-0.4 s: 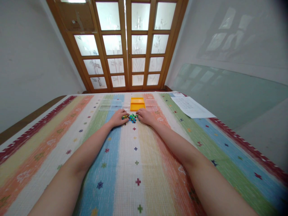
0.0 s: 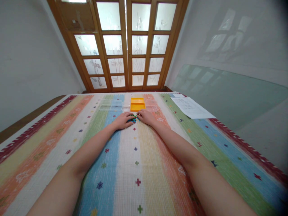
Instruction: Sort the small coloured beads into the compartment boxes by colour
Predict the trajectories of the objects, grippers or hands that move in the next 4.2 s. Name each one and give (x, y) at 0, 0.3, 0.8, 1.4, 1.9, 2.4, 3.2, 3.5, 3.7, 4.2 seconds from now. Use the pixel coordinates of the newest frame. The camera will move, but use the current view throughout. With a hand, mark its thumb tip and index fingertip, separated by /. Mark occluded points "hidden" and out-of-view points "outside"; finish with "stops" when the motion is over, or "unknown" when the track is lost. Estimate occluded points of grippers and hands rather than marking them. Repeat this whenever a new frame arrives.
left hand: (133, 123)/(136, 119) (131, 120)/(134, 120) (133, 123)/(137, 123) (135, 125)/(139, 122) (134, 123)/(138, 123) (129, 119)/(131, 116) (119, 116)/(120, 115) stops

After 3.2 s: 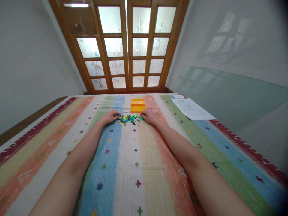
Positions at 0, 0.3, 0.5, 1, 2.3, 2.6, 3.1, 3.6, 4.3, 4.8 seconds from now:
left hand: (119, 117)/(121, 116) (120, 118)/(121, 117) (119, 117)/(119, 118) (120, 119)/(121, 118) (124, 119)/(125, 119) (124, 119)/(124, 119) (123, 116)/(124, 116) (108, 107)/(107, 107) (104, 108)/(105, 106) (108, 111)/(110, 107)

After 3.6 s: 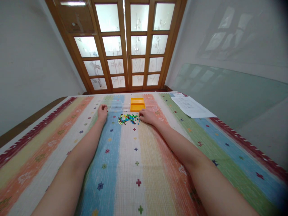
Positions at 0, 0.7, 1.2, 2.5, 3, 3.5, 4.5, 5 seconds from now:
left hand: (107, 107)/(107, 107) (103, 107)/(104, 106) (107, 111)/(109, 107) (124, 118)/(127, 120) (123, 117)/(128, 117) (120, 115)/(126, 108) (118, 115)/(124, 111) (118, 115)/(124, 112)
right hand: (140, 117)/(140, 117) (142, 117)/(142, 117) (143, 116)/(142, 116) (149, 107)/(147, 107) (148, 108)/(145, 108) (145, 110)/(143, 110) (139, 117)/(137, 118) (141, 113)/(140, 114)

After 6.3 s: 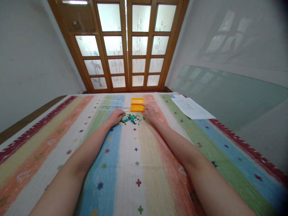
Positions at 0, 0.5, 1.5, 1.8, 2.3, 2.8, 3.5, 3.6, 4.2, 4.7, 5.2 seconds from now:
left hand: (121, 116)/(126, 114) (119, 114)/(124, 113) (120, 116)/(123, 117) (121, 116)/(124, 117) (122, 116)/(125, 117) (121, 116)/(123, 118) (120, 116)/(125, 117) (120, 115)/(125, 116) (122, 112)/(126, 106) (121, 115)/(124, 116) (120, 114)/(124, 113)
right hand: (144, 109)/(141, 105) (143, 110)/(141, 106) (144, 110)/(141, 107) (143, 110)/(140, 108) (142, 110)/(140, 108) (143, 111)/(140, 109) (141, 111)/(139, 109) (142, 111)/(139, 110) stops

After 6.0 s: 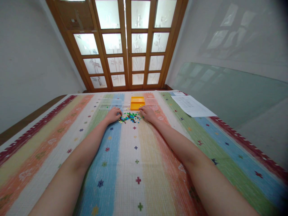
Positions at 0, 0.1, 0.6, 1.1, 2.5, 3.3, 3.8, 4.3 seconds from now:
left hand: (120, 116)/(122, 117) (120, 115)/(122, 117) (121, 116)/(121, 117) (123, 115)/(123, 116) (126, 116)/(128, 117) (130, 119)/(135, 119) (127, 117)/(133, 116) (125, 113)/(129, 111)
right hand: (141, 111)/(138, 110) (141, 111)/(138, 111) (140, 111)/(138, 111) (140, 111)/(138, 111) (138, 114)/(136, 114) (138, 114)/(137, 114) (138, 115)/(137, 116) (139, 118)/(136, 117)

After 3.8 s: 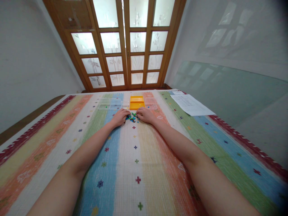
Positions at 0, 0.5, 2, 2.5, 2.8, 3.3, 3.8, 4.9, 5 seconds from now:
small green bead: hidden hidden hidden (119, 107) (117, 107) (116, 106) (109, 106) (106, 107) (106, 107)
left hand: (126, 116)/(132, 116) (124, 113)/(128, 111) (130, 115)/(133, 115) (119, 109)/(120, 109) (117, 108)/(118, 107) (116, 107)/(116, 106) (109, 105)/(109, 105) (103, 103)/(104, 103) (103, 104)/(103, 103)

